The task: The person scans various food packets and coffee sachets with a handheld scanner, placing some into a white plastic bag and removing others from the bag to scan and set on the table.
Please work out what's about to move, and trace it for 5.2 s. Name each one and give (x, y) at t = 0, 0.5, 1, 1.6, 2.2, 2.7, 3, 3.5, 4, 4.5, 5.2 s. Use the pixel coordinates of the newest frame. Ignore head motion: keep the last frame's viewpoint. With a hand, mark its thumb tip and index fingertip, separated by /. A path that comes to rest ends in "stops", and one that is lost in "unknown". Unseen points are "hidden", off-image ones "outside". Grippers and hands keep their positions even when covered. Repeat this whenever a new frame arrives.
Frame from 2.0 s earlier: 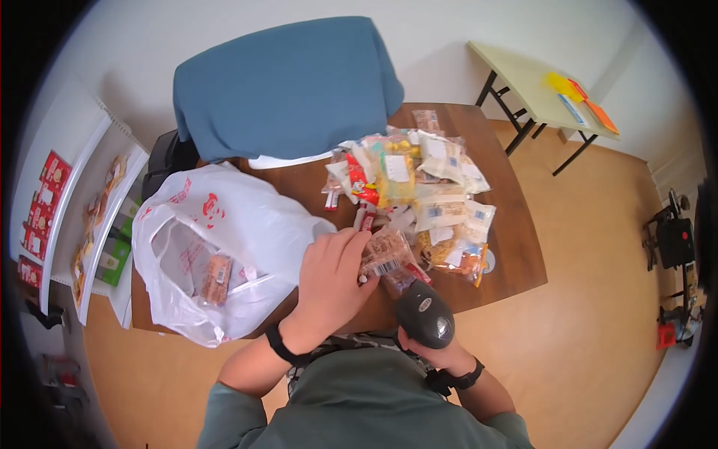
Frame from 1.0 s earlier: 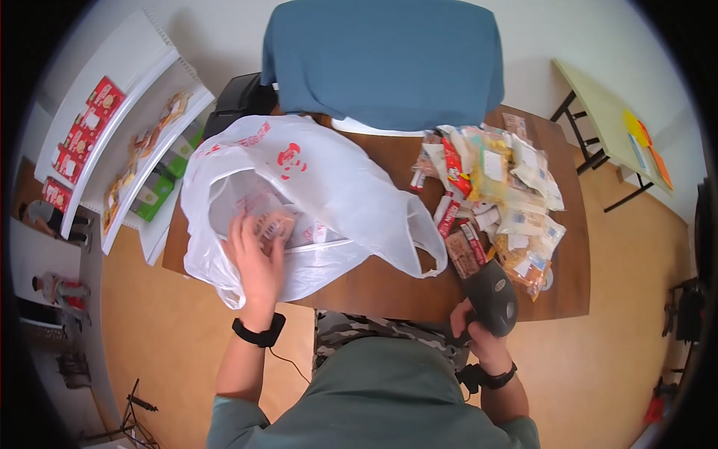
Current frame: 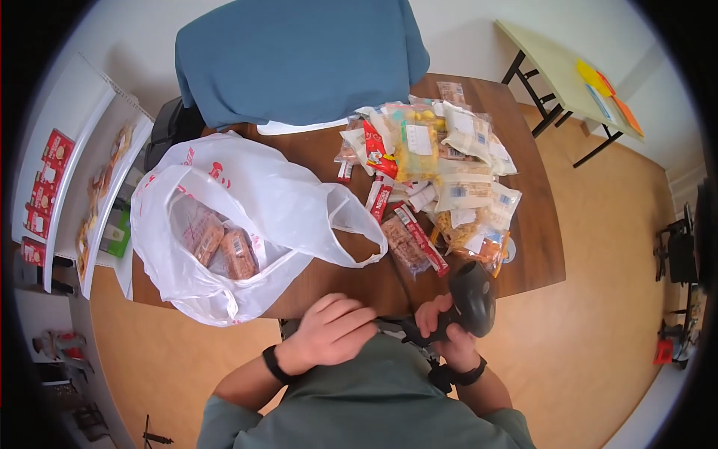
black handheld barcode scanner: (472, 299) (473, 319) (432, 296) (420, 286) (420, 281) (426, 281) (432, 282) (438, 282) (463, 304) (463, 304) (428, 309)
red coffee sachet: (422, 239) (408, 221) (375, 246) (259, 252) (186, 277) hidden hidden hidden hidden hidden hidden
clear packet of brown snack: (405, 245) (405, 245) (405, 245) (405, 245) (405, 245) (405, 245) (405, 245) (405, 245) (406, 230) (392, 243) (366, 261)
left hand: (363, 329)/(372, 322) (429, 250)/(420, 242) (358, 281)/(367, 270) (275, 292)/(259, 262) (200, 298)/(184, 276) (206, 223)/(190, 201) (254, 223)/(250, 217) (260, 192)/(263, 205) (409, 279)/(424, 264) (396, 293)/(403, 276) (347, 293)/(344, 267)
right hand: (452, 332)/(440, 309) (446, 348)/(440, 323) (410, 321)/(410, 299) (400, 317)/(396, 294) (400, 312)/(399, 289) (405, 310)/(403, 291) (411, 313)/(408, 288) (416, 313)/(414, 289) (439, 334)/(430, 305) (440, 330)/(432, 303) (413, 338)/(413, 309)

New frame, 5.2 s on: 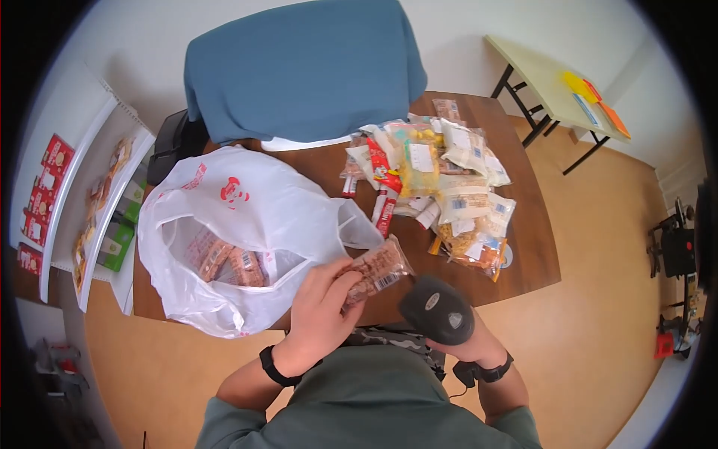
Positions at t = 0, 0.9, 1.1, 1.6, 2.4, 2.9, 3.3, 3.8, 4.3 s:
black handheld barcode scanner: (438, 311) (410, 294) (418, 294) (488, 274) (482, 274) (430, 290) (409, 280) (393, 277) (430, 267)
clear packet of brown snack: (376, 269) (215, 265) (216, 251) hidden hidden hidden hidden hidden hidden
white pastry packet: (463, 202) (463, 202) (463, 202) (463, 202) (457, 209) (390, 235) (331, 261) (194, 260) (203, 241)
left hand: (360, 300)/(359, 274) (221, 284)/(191, 273) (230, 265)/(191, 245) (383, 291)/(390, 284) (432, 227)/(434, 235) (364, 264)/(371, 272) (305, 290)/(309, 298) (195, 294)/(197, 291) (314, 302)/(319, 297)
right hand: (425, 339)/(423, 312) (398, 330)/(394, 305) (405, 326)/(400, 303) (477, 295)/(469, 275) (468, 298)/(462, 278) (419, 325)/(410, 306) (406, 319)/(386, 297) (394, 316)/(377, 297) (426, 289)/(413, 276)

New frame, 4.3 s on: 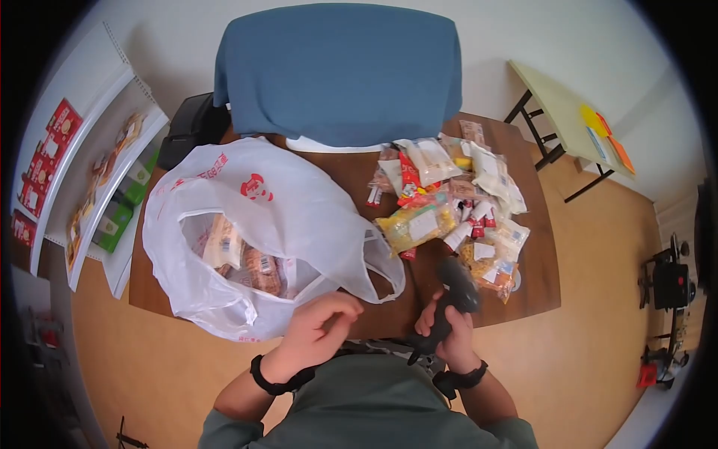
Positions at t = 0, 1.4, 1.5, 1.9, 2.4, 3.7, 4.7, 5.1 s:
black handheld barcode scanner: (457, 287) (439, 310) (441, 302) (427, 292) (471, 284) (456, 283) stops
yellow snack packet: (418, 224) (326, 279) (292, 290) (227, 272) (205, 224) (205, 224) hidden hidden
red coffee sachet: (413, 234) (413, 234) (413, 234) (413, 234) (413, 234) (407, 258) (215, 247) hidden
left hand: (343, 315)/(352, 311) (294, 289)/(343, 291) (267, 308)/(312, 300) (207, 285)/(234, 266) (350, 323)/(351, 312) (382, 276)/(386, 273) (232, 268)/(227, 250) (337, 307)/(339, 293)
right hand: (452, 308)/(437, 295) (436, 351)/(409, 319) (446, 341)/(416, 309) (433, 327)/(407, 295) (472, 311)/(449, 293) (460, 307)/(439, 296) stops

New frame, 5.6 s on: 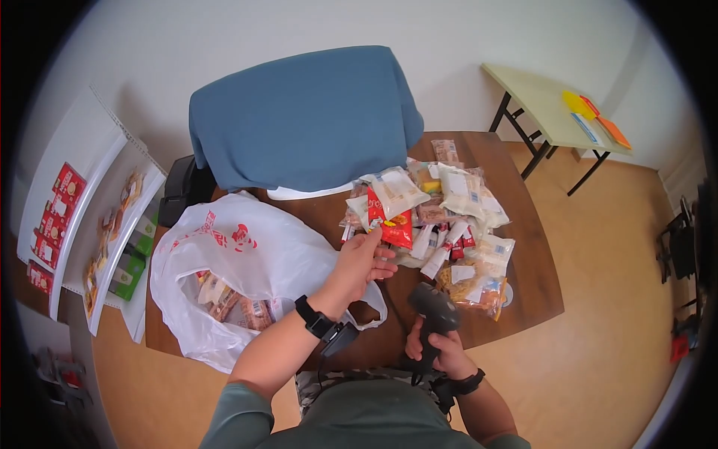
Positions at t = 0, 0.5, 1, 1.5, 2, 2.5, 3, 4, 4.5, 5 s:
black handheld barcode scanner: (434, 308) (436, 308) (416, 319) (429, 311) (427, 308) (427, 304) (428, 304) (461, 280) (477, 277) (437, 283)
white plastic bag: (241, 277) (241, 277) (241, 277) (241, 277) (241, 277) (231, 281) (240, 276) (242, 259) stops
red noodle snack packet: (389, 222) (372, 269) (371, 285) (244, 325) (204, 297) (207, 237) (225, 267) stops
white pastry packet: (397, 191) (397, 191) (397, 191) (397, 191) (397, 191) (397, 191) (397, 191) (397, 191) (392, 190) (384, 263)
left hand: (379, 231)/(382, 241) (340, 277)/(350, 279) (338, 305)/(339, 309) (225, 348)/(236, 344) (184, 301)/(193, 298) (216, 250)/(217, 241) (297, 259)/(280, 228) (384, 265)/(383, 264) (387, 210)/(390, 221) (363, 295)/(380, 285)
right hand: (434, 338)/(418, 321) (437, 337)/(420, 323) (415, 351)/(400, 336) (429, 340)/(414, 326) (428, 334)/(413, 320) (430, 332)/(415, 317) (432, 333)/(417, 317) (465, 311)/(442, 296) (481, 309)/(458, 296) (443, 315)/(433, 303)

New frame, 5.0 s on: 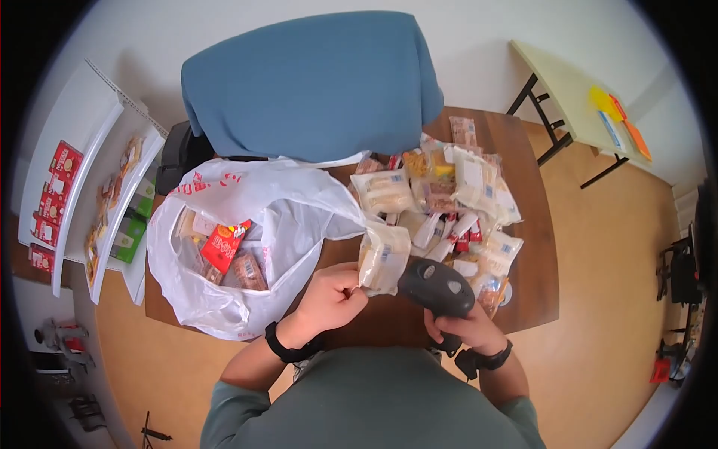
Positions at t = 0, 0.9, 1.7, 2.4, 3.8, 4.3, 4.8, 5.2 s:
black handheld barcode scanner: (436, 287) (443, 289) (467, 288) (459, 282) (474, 296) (445, 297) (422, 305) (420, 305)
white pastry packet: (384, 258) (210, 230) (210, 230) (210, 230) hidden hidden hidden hidden
white pastry packet: (384, 191) (384, 191) (391, 191) (372, 277) (248, 257) stops
clear packet of brown snack: hidden (356, 172) (356, 172) (356, 172) (369, 179) (382, 214) (332, 286) (278, 294)
left hand: (360, 288)/(378, 279) (290, 268)/(287, 256) (383, 208)/(386, 171) (351, 305)/(353, 270) (372, 206)/(356, 168) (360, 244)/(356, 200) (314, 309)/(314, 276) (246, 284)/(239, 265)
right hand: (438, 322)/(430, 307) (445, 328)/(425, 299) (463, 324)/(449, 302) (457, 325)/(435, 302) (473, 336)/(453, 310) (441, 336)/(428, 312) (416, 346)/(404, 321) (416, 346)/(400, 318)

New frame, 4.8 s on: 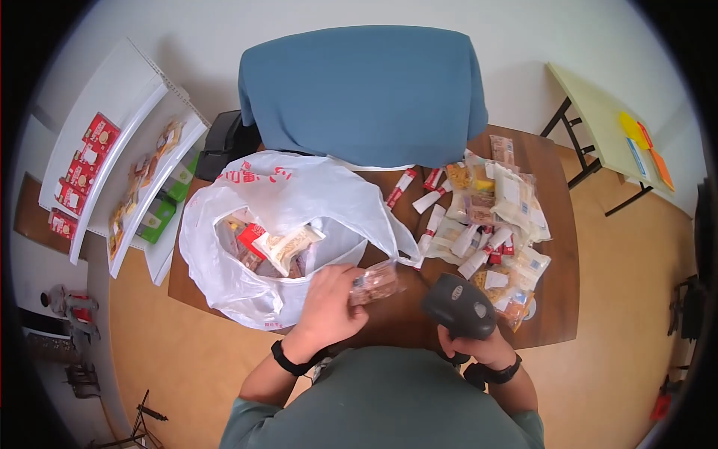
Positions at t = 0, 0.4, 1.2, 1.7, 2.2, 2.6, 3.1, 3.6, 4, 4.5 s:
black handheld barcode scanner: (460, 306) (457, 306) (468, 303) (493, 300) (492, 302) (457, 300) (470, 291) (480, 298) (490, 309) (501, 323)
clear packet of brown snack: (375, 283) (317, 287) (240, 233) (245, 228) stops
red coffee sachet with white labels: (431, 228) (431, 228) (431, 228) (431, 228) (423, 235) (409, 281) (272, 277) hidden hidden hidden
red coffee sachet with white labels: (401, 187) (401, 187) (401, 187) (401, 187) (401, 187) (401, 187) (401, 187) (401, 187) (401, 187) (412, 176)
left hand: (354, 303)/(359, 272) (285, 274)/(282, 254) (252, 255)/(250, 230) (421, 294)/(429, 279) (404, 263)/(405, 241) (379, 293)/(397, 278) (274, 284)/(278, 270) (317, 278)/(317, 270) (425, 222)/(429, 215) (407, 189)/(403, 176)
right hand: (450, 346)/(442, 321) (449, 347)/(438, 318) (463, 341)/(450, 315) (485, 333)/(472, 312) (483, 336)/(472, 313) (448, 336)/(445, 315) (462, 327)/(450, 298) (472, 333)/(461, 308) (481, 346)/(470, 319) (492, 358)/(480, 334)

